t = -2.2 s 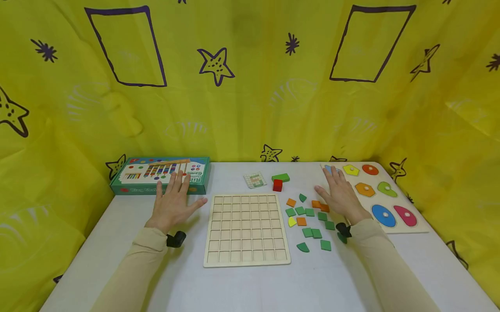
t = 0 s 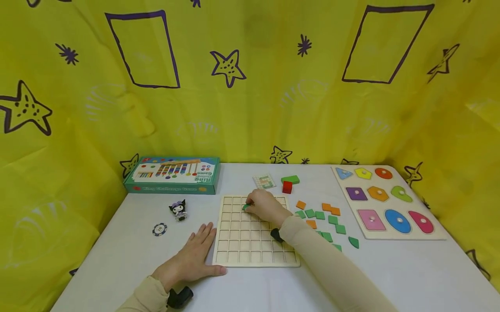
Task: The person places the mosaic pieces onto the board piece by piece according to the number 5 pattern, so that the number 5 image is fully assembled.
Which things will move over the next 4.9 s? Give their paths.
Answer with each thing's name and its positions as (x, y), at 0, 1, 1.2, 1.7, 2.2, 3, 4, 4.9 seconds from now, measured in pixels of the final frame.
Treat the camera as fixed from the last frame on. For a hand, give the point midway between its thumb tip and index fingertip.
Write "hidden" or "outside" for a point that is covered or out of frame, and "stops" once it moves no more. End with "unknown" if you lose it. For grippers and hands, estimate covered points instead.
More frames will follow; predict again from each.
green square tile: (300, 214) (300, 214) (300, 214) (300, 214) (299, 214) (275, 202) (254, 207) (255, 207)
right hand: (250, 208) (266, 201) (295, 195) (304, 206) (302, 212) (278, 203) (257, 210) (314, 214)

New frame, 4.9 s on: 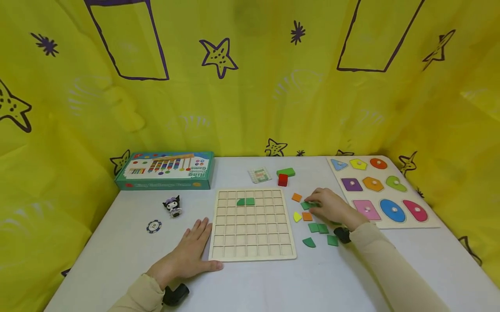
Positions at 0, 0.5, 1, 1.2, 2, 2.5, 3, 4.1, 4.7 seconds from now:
green square tile: (305, 205) (304, 204) (271, 200) (262, 201) stops
green square tile: (316, 207) (316, 207) (316, 207) (316, 207) (316, 207) (316, 207) (315, 207) (268, 201) (268, 200)
right hand: (310, 207) (307, 205) (274, 202) (265, 201) (265, 203) (316, 201) (319, 209) (272, 203) (299, 191)

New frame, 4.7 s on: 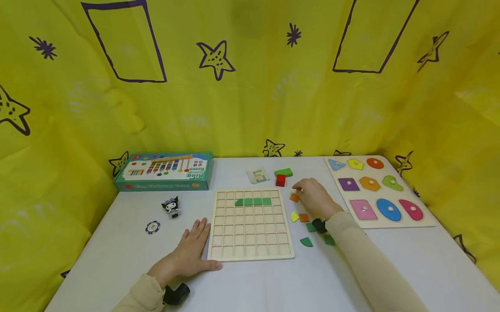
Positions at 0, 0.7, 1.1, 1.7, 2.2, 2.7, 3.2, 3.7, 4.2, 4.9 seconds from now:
orange square tile: (295, 198) (292, 196) (250, 205) (237, 210) stops
orange square tile: (319, 199) (319, 199) (319, 199) (319, 199) (318, 198) (318, 198) (268, 206) (238, 216) stops
right hand: (297, 191) (294, 197) (255, 209) (242, 213) (297, 196) (321, 200) (270, 209) (242, 221) (246, 219) (331, 204)

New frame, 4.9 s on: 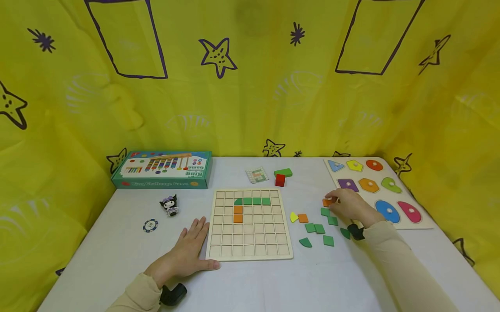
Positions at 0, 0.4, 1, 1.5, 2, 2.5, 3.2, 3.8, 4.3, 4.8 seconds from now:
orange square tile: (327, 203) (325, 201) (252, 214) (247, 218) stops
orange square tile: (303, 218) (303, 218) (303, 218) (303, 218) (303, 217) (303, 217) (302, 216) (272, 213) (258, 218) (259, 218)
right hand: (331, 204) (326, 202) (255, 216) (251, 224) (269, 216) (305, 216) (304, 218) (275, 212) (262, 215) (281, 212)

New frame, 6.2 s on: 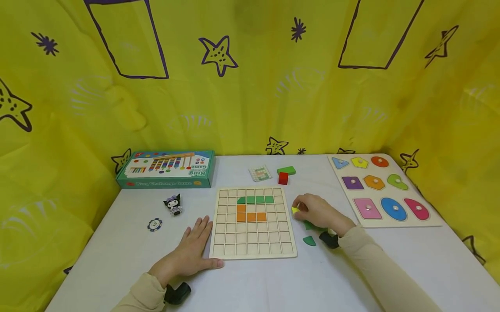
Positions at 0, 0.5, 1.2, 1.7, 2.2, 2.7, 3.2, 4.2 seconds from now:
yellow quarter-circle tile: (295, 211) (271, 215) stops
green square tile: (328, 210) (328, 210) (328, 210) (329, 210) (318, 206) (275, 222) (272, 226) (272, 225)
right hand: (296, 213) (274, 218) (285, 208) (329, 212) (319, 208) (278, 224) (275, 229) (339, 219)

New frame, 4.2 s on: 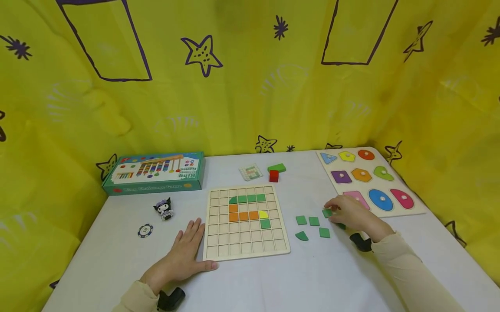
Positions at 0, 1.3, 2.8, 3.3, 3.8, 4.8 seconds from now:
green square tile: (327, 212) (266, 233) stops
green quarter-circle tile: (341, 225) (341, 225) (336, 224) (335, 223) (281, 240) (267, 244)
right hand: (330, 214) (271, 237) (340, 224) (336, 226) (284, 243) (291, 233)

